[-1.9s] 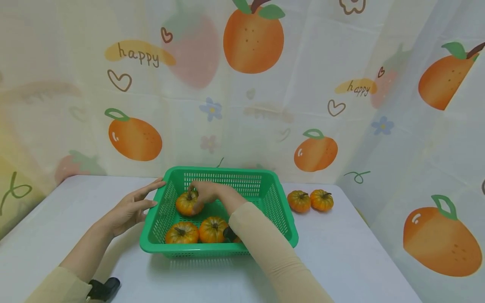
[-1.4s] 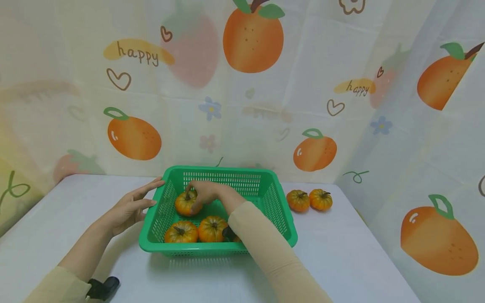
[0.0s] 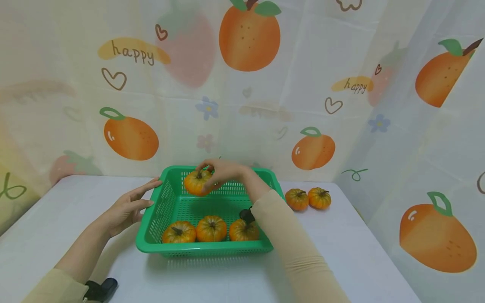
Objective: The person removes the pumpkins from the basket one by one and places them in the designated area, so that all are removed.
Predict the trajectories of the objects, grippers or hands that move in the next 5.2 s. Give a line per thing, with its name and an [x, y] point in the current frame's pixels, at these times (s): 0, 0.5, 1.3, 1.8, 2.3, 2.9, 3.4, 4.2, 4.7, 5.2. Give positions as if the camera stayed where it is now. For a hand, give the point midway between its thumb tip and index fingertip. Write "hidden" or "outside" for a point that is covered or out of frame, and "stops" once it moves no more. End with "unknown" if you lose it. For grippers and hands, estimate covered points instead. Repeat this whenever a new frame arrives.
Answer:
small orange pumpkin: [198, 183] [210, 174] [241, 164] [261, 162] [279, 165] [305, 172] [325, 173] [338, 183] [342, 190] [341, 196]
right hand: [195, 180] [206, 172] [237, 162] [258, 159] [277, 162] [303, 169] [323, 171] [336, 181] [341, 188] [340, 194]

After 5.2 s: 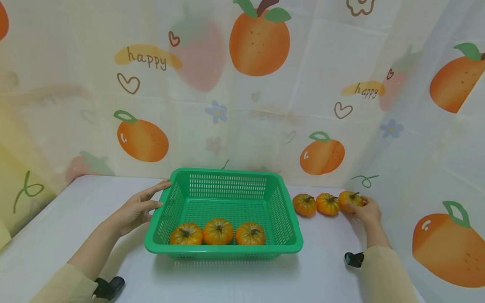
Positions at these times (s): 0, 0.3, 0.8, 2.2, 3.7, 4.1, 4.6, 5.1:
right hand: [350, 200] [348, 201] [347, 202] [356, 191] [296, 141] [271, 142] [246, 158] [234, 186]

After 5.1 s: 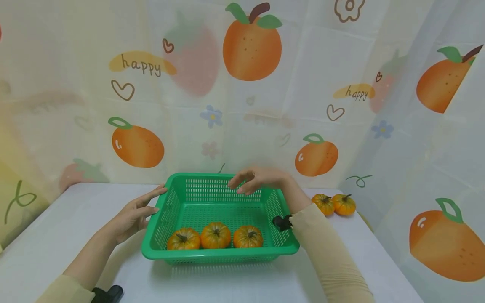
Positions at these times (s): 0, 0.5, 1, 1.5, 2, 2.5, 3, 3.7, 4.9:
small orange pumpkin: [248, 237] [248, 237] [248, 237] [248, 237] [250, 238] [251, 237] [249, 236] [246, 231] [259, 211]
right hand: [231, 189] [232, 214] [235, 227] [238, 232] [239, 233] [240, 233] [238, 230] [236, 223] [249, 202]

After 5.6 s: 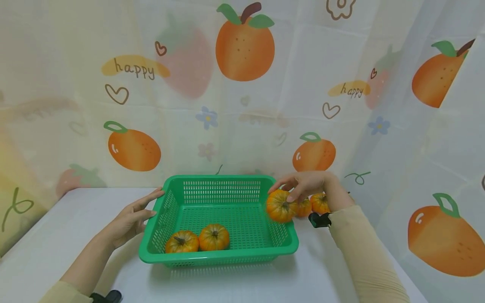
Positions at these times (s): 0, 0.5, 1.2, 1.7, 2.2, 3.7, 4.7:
small orange pumpkin: [281, 206] [299, 206] [309, 222] [310, 231] [311, 235] [310, 231] [310, 231]
right hand: [274, 197] [291, 196] [301, 212] [302, 221] [304, 225] [309, 206] [277, 183]

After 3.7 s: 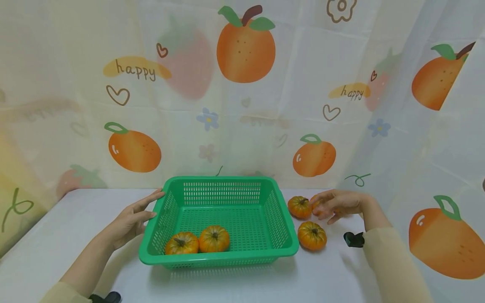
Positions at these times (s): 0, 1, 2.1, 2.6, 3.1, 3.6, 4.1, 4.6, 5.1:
right hand: [309, 207] [278, 185] [234, 193] [219, 208] [210, 223] [207, 231] [207, 235] stops

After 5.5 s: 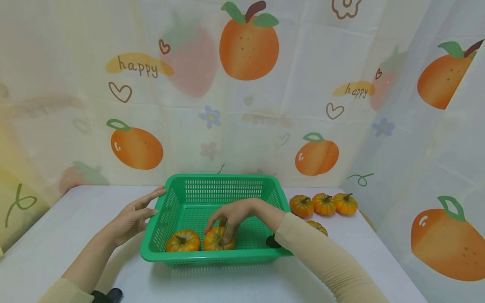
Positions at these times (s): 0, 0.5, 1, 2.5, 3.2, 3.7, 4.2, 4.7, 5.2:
small orange pumpkin: [219, 239] [221, 236] [222, 226] [250, 197] [273, 196] [291, 196] [309, 205] [328, 213] [339, 218]
right hand: [211, 237] [213, 232] [214, 221] [244, 191] [268, 189] [286, 189] [305, 197] [323, 205] [334, 212]

